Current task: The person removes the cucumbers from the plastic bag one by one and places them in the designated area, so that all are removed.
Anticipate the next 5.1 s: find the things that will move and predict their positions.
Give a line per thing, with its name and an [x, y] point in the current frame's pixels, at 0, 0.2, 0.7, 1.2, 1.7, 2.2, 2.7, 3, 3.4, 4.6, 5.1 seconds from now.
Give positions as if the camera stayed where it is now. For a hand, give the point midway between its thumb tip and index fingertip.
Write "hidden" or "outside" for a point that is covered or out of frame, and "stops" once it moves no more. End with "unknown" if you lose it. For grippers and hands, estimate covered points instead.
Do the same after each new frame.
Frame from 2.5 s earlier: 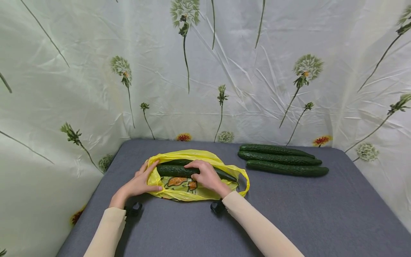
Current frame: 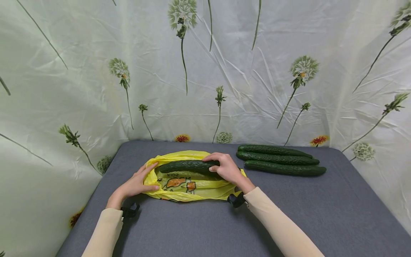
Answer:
dark green cucumber: [200, 166] [202, 166] [211, 165] [220, 165] [228, 165] [235, 166] [241, 168] [245, 169] [250, 169] [269, 172] [278, 173]
right hand: [203, 165] [206, 165] [216, 164] [225, 164] [232, 165] [239, 167] [247, 168] [251, 170] [256, 171] [276, 173] [287, 175]

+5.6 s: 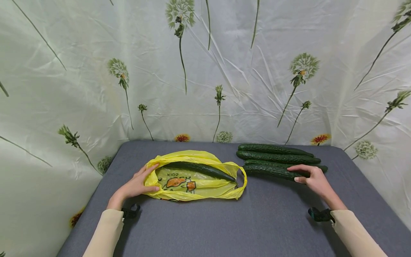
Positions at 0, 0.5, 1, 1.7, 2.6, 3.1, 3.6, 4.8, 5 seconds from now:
right hand: [291, 174] [292, 175] [292, 175] [293, 176] [284, 172] [278, 172] [271, 172] [246, 168] [239, 167]

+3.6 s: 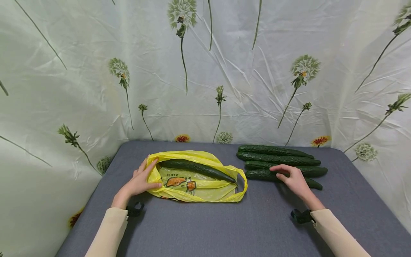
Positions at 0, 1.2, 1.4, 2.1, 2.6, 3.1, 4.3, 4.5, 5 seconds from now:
right hand: [272, 173] [246, 169] [239, 168] [213, 171] [201, 174] [198, 172] [195, 167] stops

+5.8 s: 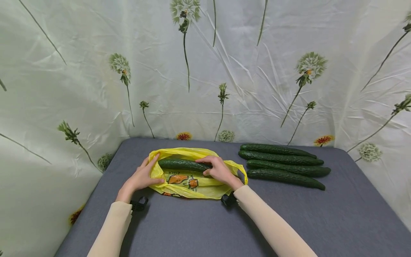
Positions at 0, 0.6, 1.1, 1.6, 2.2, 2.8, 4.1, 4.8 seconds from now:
long dark green cucumber with a stem: [196, 166] [197, 165] [191, 165] [188, 164] [204, 164] [220, 165] [248, 170] [260, 174]
right hand: [197, 168] [200, 167] [193, 166] [191, 165] [206, 165] [220, 166] [248, 171] [259, 176]

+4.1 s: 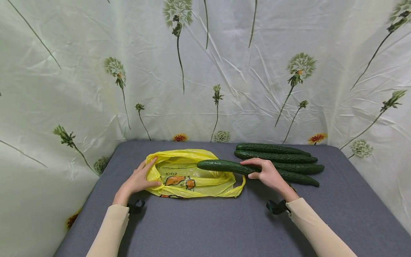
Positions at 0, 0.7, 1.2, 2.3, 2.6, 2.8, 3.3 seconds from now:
long dark green cucumber with a stem: [243, 169] [255, 173] [265, 177] [282, 182] [287, 183] [289, 184] hidden
right hand: [243, 170] [254, 175] [265, 178] [283, 183] [287, 184] [288, 185] unknown

